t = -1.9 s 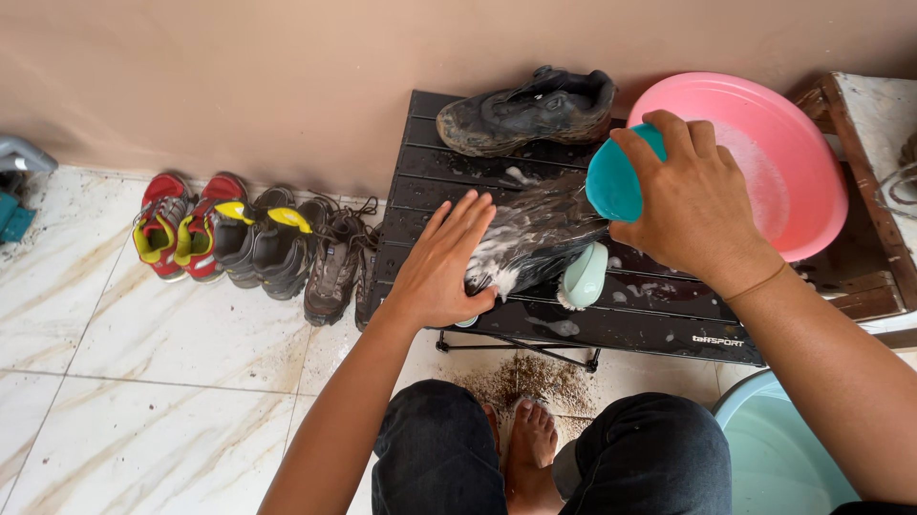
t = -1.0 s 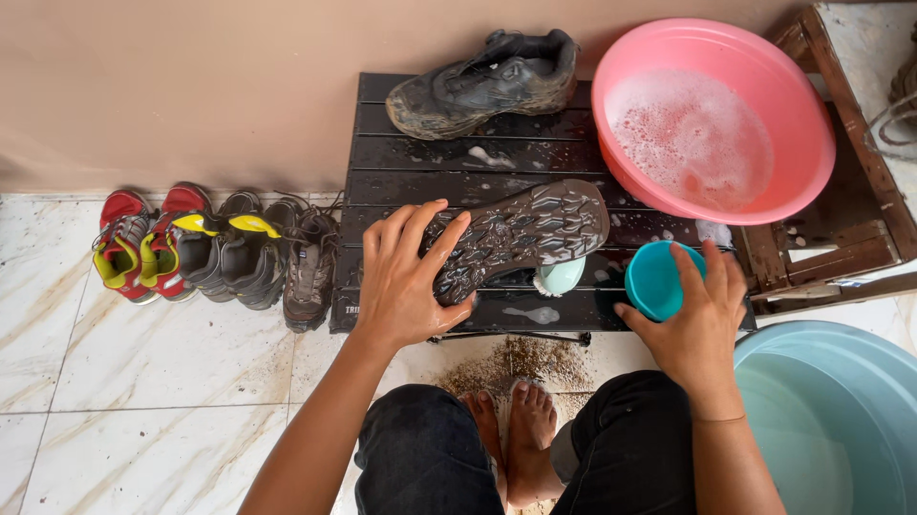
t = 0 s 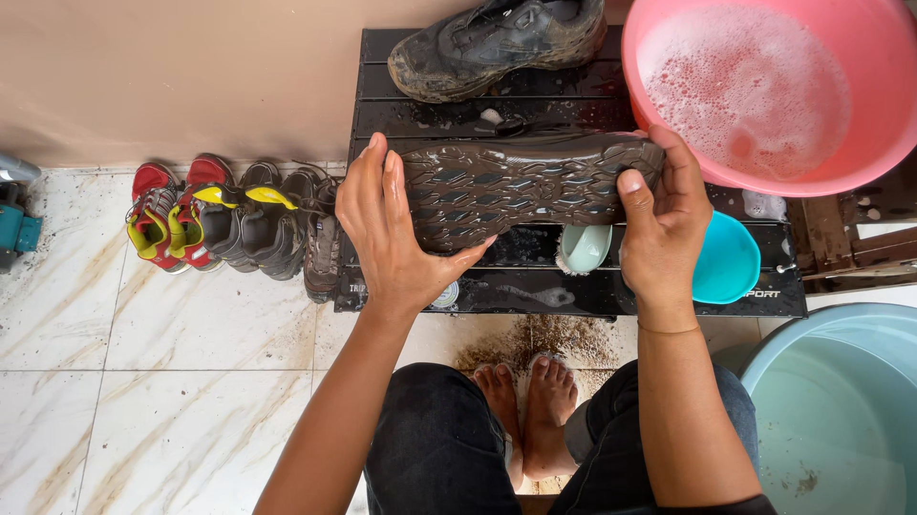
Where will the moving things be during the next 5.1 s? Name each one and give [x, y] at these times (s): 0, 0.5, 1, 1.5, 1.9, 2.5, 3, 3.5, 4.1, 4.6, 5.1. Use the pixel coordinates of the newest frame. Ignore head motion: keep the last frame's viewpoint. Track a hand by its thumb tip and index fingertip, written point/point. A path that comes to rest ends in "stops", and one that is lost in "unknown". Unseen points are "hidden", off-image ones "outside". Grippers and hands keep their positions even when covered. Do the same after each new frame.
dark shoe with brown treaded sole: [519, 186] [505, 183] [524, 195] [513, 215] [519, 212] [527, 208] [538, 210] [521, 216] stops
thin metal nail: hidden hidden [812, 233] [526, 192] [525, 198] [568, 161] [602, 131] [539, 194] [542, 205] [542, 205] [545, 216]
left hand: [493, 235]/[394, 156] [493, 241]/[410, 159] [498, 248]/[421, 172] [507, 280]/[453, 190] [514, 281]/[452, 202] [508, 275]/[457, 203] [504, 279]/[454, 208] [514, 271]/[462, 200] [521, 273]/[471, 203] [522, 275]/[472, 207] [514, 277]/[467, 206]
right hand: [624, 182]/[655, 141] [834, 201]/[852, 175] [804, 237]/[799, 240] [539, 197]/[538, 192] [530, 197]/[532, 195] [719, 132]/[713, 137] [607, 139]/[611, 137] [537, 202]/[537, 201] [555, 207]/[561, 210] [560, 208]/[570, 212] [553, 219]/[565, 221]

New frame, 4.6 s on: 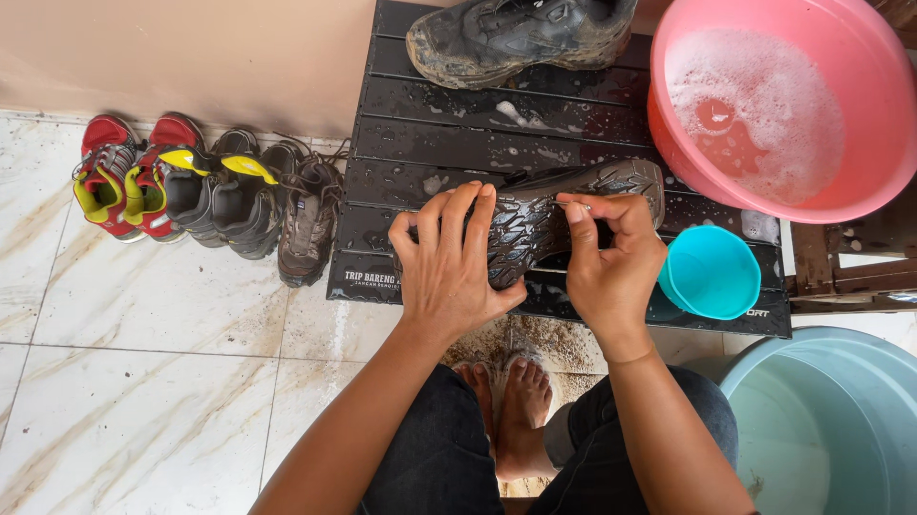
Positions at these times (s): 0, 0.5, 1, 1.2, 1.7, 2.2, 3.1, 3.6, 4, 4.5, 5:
dark shoe with brown treaded sole: [545, 215] [542, 214] [538, 217] [528, 214] [523, 192] [528, 194] [538, 196] [532, 195] [530, 211] [555, 181] [553, 185]
thin metal nail: [567, 205] [570, 216] [627, 195] [600, 207] [493, 276] [559, 215] [452, 240] [444, 235] [564, 204] [584, 209] [571, 199]
left hand: [532, 275]/[493, 199] [524, 276]/[487, 197] [485, 305]/[427, 210] [483, 310]/[410, 203] [487, 309]/[432, 210] [488, 303]/[427, 206] [491, 303]/[447, 218] [488, 299]/[441, 219] [494, 297]/[442, 199] [506, 270]/[496, 177] [503, 273]/[492, 179]
right hand: [587, 209]/[595, 214] [580, 220]/[591, 223] [650, 201]/[661, 214] [622, 211]/[634, 215] [500, 257]/[516, 259] [553, 225]/[568, 229] [474, 240]/[486, 240] [451, 235]/[457, 236] [563, 216]/[587, 219] [598, 212]/[610, 216] [579, 203]/[580, 204]

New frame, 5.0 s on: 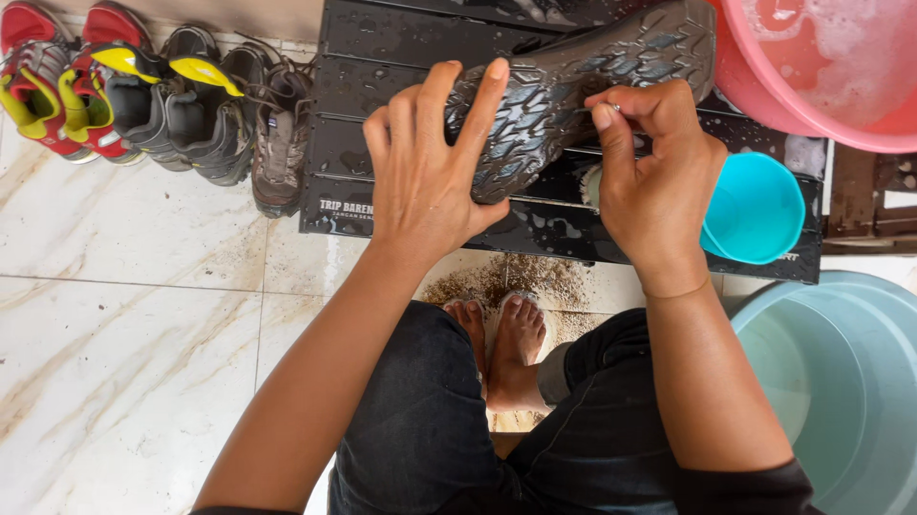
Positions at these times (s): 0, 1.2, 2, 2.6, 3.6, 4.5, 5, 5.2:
dark shoe with brown treaded sole: [573, 93] [575, 90] [578, 80] [576, 72] [574, 80] [524, 100] [519, 132] [510, 134]
thin metal nail: [599, 109] [564, 131] [725, 95] [680, 88] [693, 92] [767, 92] [653, 133] [658, 138]
left hand: [504, 204]/[499, 79] [510, 205]/[500, 74] [504, 191]/[488, 72] [506, 176]/[511, 69] [504, 184]/[515, 69] [559, 153]/[600, 9] [587, 192]/[630, 55] [581, 192]/[629, 58]
right hand: [609, 115]/[609, 116] [574, 142]/[588, 145] [691, 105]/[702, 114] [692, 107]/[701, 107] [699, 102]/[717, 103] [775, 89]/[804, 73] [651, 152]/[659, 141] [650, 153]/[661, 143]

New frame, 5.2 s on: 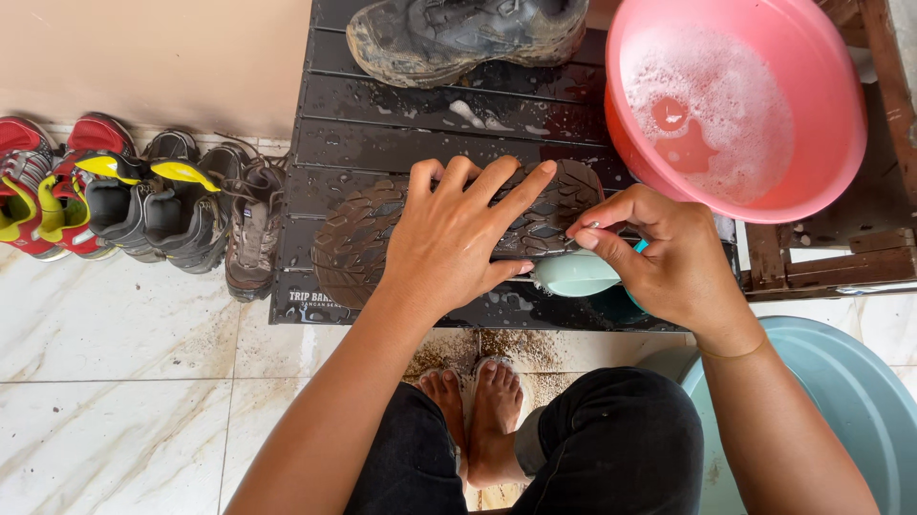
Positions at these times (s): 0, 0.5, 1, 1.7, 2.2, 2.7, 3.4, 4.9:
dark shoe with brown treaded sole: [458, 229] [460, 227] [460, 227] [460, 240] [459, 244] [460, 247] stops
thin metal nail: [580, 230] [583, 227] [589, 227] [590, 216] [566, 207] [569, 211] [592, 216] [568, 262]
left hand: [527, 273]/[547, 169] [527, 273]/[546, 171] [529, 270]/[546, 168] [524, 287]/[521, 182] [526, 292]/[529, 190] [524, 293]/[528, 190] stops
right hand: [576, 242]/[583, 234] [581, 245]/[586, 241] [587, 243]/[599, 241] [603, 220]/[619, 225] [566, 213]/[570, 212] [560, 218]/[566, 217] [601, 218]/[612, 220] [570, 266]/[582, 272]

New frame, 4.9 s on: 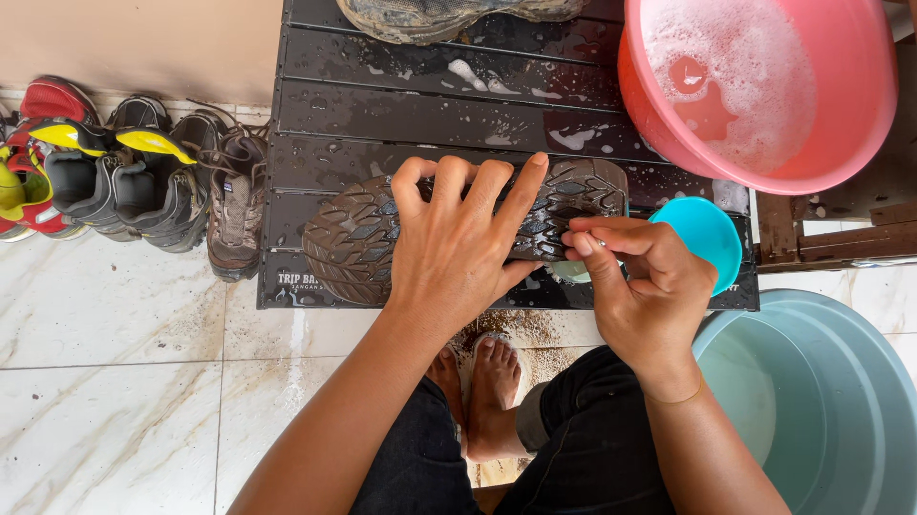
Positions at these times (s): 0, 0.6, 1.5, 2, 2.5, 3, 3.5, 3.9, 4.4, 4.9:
dark shoe with brown treaded sole: [470, 226] [469, 225] [469, 226] [477, 226] [473, 211] [487, 167] [485, 160] [491, 162] [486, 164] [488, 172]
pale green scrub brush: [573, 269] [573, 269] [573, 269] [573, 269] [573, 269] [573, 269] [573, 269] [573, 269] [573, 269] [582, 248]
thin metal nail: [585, 239] [624, 218] [563, 241] [577, 208] [573, 194] [621, 180] [597, 197] hidden hidden hidden
left hand: [534, 272]/[542, 167] [534, 275]/[540, 167] [532, 271]/[536, 170] [534, 272]/[535, 147] [498, 279]/[471, 156] [439, 265]/[428, 126] [446, 260]/[425, 125] [451, 266]/[436, 131] [438, 264]/[429, 133] [442, 264]/[433, 137]
right hand: [586, 244]/[600, 250] [629, 227]/[643, 232] [559, 243]/[572, 242] [567, 218]/[573, 222] [572, 191]/[581, 201] [635, 161]/[645, 164] [605, 188]/[615, 185] [712, 199]/[717, 199] [745, 221]/[734, 218] [582, 291]/[594, 231]

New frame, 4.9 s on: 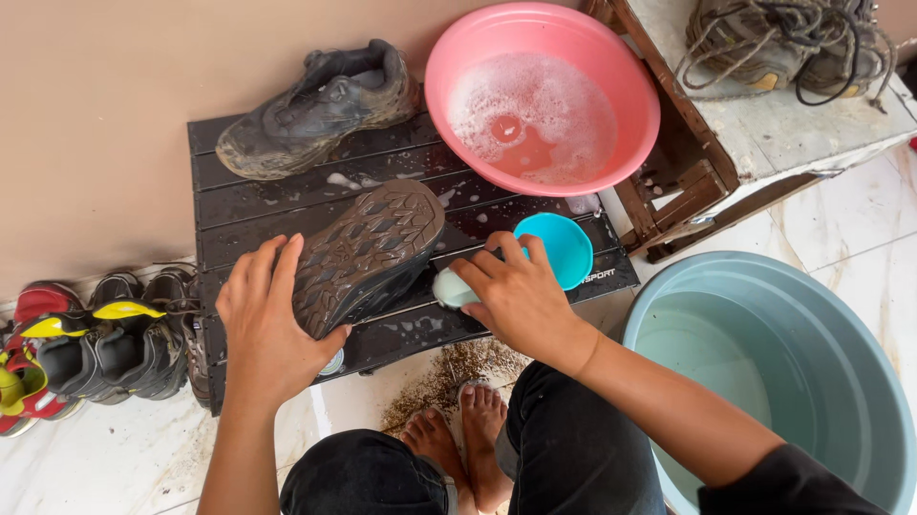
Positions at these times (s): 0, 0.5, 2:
dark shoe with brown treaded sole: [361, 255] [380, 274] [351, 271]
pale green scrub brush: [461, 286] [545, 149] [375, 230]
left hand: [351, 336]/[304, 244] [372, 338]/[330, 260] [376, 327]/[316, 264]
right hand: [476, 320]/[460, 271] [533, 126]/[556, 127] [357, 256]/[364, 198]

